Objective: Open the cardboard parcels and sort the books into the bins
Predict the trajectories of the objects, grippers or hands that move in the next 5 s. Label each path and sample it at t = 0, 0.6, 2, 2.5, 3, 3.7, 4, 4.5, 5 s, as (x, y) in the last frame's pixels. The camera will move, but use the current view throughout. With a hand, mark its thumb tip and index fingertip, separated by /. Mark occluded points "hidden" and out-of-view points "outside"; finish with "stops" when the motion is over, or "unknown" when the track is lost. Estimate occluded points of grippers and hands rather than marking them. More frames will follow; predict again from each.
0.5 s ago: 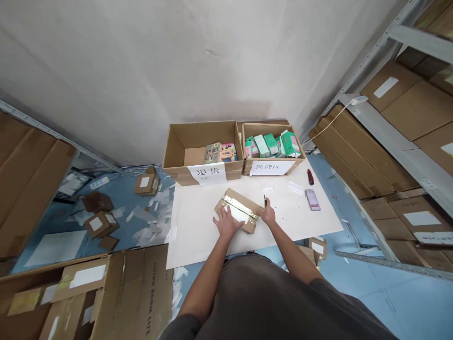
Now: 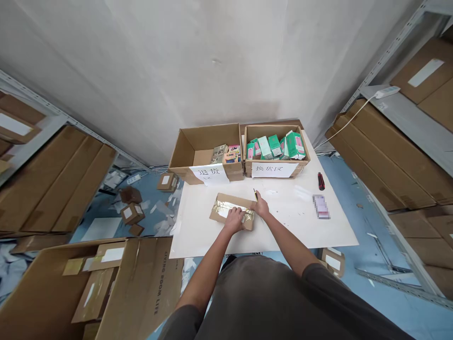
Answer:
flat cardboard parcel with white label: (233, 211) (232, 213) (232, 213) (233, 214) (235, 216) (253, 214) (248, 209) (238, 209) (237, 211)
black and yellow utility knife: (256, 195) (264, 225) (263, 219) (263, 215) (267, 213) (274, 211) (272, 208) (269, 212) (268, 228)
left hand: (245, 229)/(246, 213) (245, 230)/(245, 214) (245, 212)/(241, 199) (244, 210)/(241, 200) (246, 208)/(238, 200) (249, 236)/(257, 216) (248, 235)/(253, 215) (249, 230)/(247, 211) (251, 230)/(247, 211)
right hand: (250, 208)/(256, 191) (260, 222)/(259, 222) (263, 222)/(259, 215) (263, 218)/(260, 210) unknown

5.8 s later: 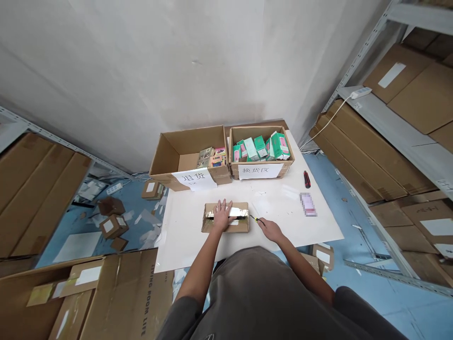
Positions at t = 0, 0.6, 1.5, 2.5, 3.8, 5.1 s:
flat cardboard parcel with white label: (226, 217) (227, 217) (226, 219) (208, 221) (199, 220) (181, 220)
black and yellow utility knife: (260, 221) (257, 215) (271, 223) (272, 219) stops
left hand: (237, 218)/(231, 202) (235, 213)/(232, 203) (233, 215)/(230, 205) (194, 223)/(192, 218) (182, 229)/(181, 218) (168, 236)/(171, 221)
right hand: (259, 222)/(258, 223) (258, 218)/(258, 212) (271, 217)/(270, 220) (216, 201)/(223, 193) (216, 222)/(224, 208) (200, 224)/(206, 212)

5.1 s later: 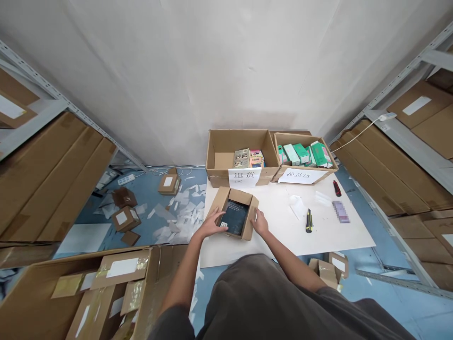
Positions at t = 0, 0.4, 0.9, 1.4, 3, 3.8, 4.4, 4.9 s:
flat cardboard parcel with white label: (234, 213) (235, 213) (242, 212) hidden (232, 207) (224, 210) (221, 213) (221, 213)
dark-covered book: (234, 217) (234, 217) (239, 216) (240, 217) (250, 191) (266, 216) stops
left hand: (226, 227)/(225, 214) (230, 234)/(225, 213) (239, 235)/(229, 216) unknown
right hand: (252, 219)/(255, 207) (251, 215)/(250, 203) (239, 228)/(235, 206) (233, 236)/(230, 212) (259, 210)/(251, 194) (275, 233)/(270, 221) (278, 224)/(279, 212) (277, 226)/(277, 215)

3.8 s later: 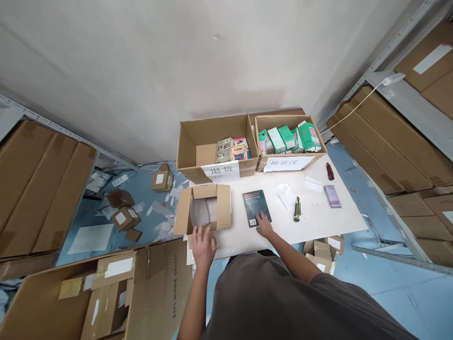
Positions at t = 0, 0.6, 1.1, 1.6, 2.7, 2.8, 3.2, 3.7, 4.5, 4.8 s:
dark-covered book: (256, 208) (257, 206) (258, 206) (264, 200) (280, 214) (282, 215) (290, 211) (287, 213) (303, 220) (304, 214)
left hand: (209, 239)/(208, 226) (253, 219)/(246, 213) (253, 216)/(249, 213) (258, 216)/(258, 208) (249, 215)/(238, 185) (249, 216)/(240, 185) (244, 200)/(236, 179) (265, 203)/(251, 180) (250, 211)/(244, 180) (251, 202)/(241, 178)
right hand: (260, 228)/(256, 215) (265, 217)/(266, 205) (264, 219)/(264, 207) (259, 210)/(260, 199) (286, 211)/(278, 182) (285, 211)/(276, 184) (288, 208)/(281, 181) (272, 213)/(272, 184) (289, 205)/(283, 179) (291, 203)/(286, 176)

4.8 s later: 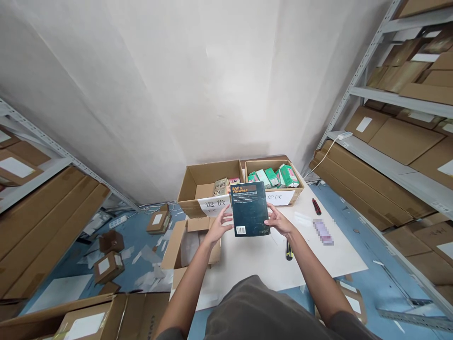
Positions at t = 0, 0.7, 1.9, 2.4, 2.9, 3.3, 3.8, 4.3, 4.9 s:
flat cardboard parcel with white label: (190, 247) (190, 247) (190, 247) (190, 247) (190, 247) (192, 246) (204, 243) (205, 239) (336, 251)
dark-covered book: (250, 209) (245, 207) (225, 197) (161, 172) (142, 175) (142, 175) (142, 175) (142, 175) hidden
left hand: (233, 224)/(227, 205) (243, 219)/(232, 203) (221, 230)/(216, 211) (198, 201)/(199, 187) (194, 187)/(191, 180) (179, 247)/(179, 241) (191, 275)/(188, 250) (193, 267)/(194, 271) (313, 278)/(314, 277)
right hand: (266, 223)/(263, 202) (246, 234)/(240, 209) (252, 223)/(245, 204) (223, 197)/(223, 183) (226, 185)/(230, 179) (202, 238)/(202, 234) (207, 256)/(204, 244) (220, 260)/(217, 262) (346, 293)/(346, 291)

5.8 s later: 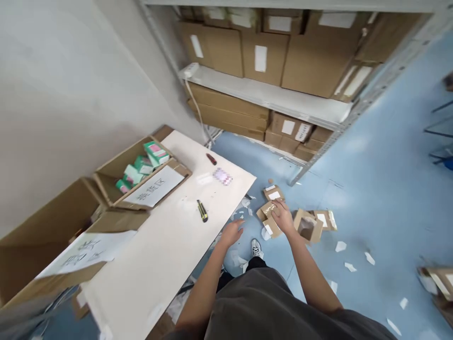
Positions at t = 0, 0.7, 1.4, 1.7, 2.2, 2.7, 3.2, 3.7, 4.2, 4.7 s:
small tape-wrapped cardboard parcel: outside outside outside outside outside outside outside outside outside (155, 281)
right hand: (273, 211)/(271, 203) outside outside outside outside outside outside outside outside (161, 294)/(147, 270)

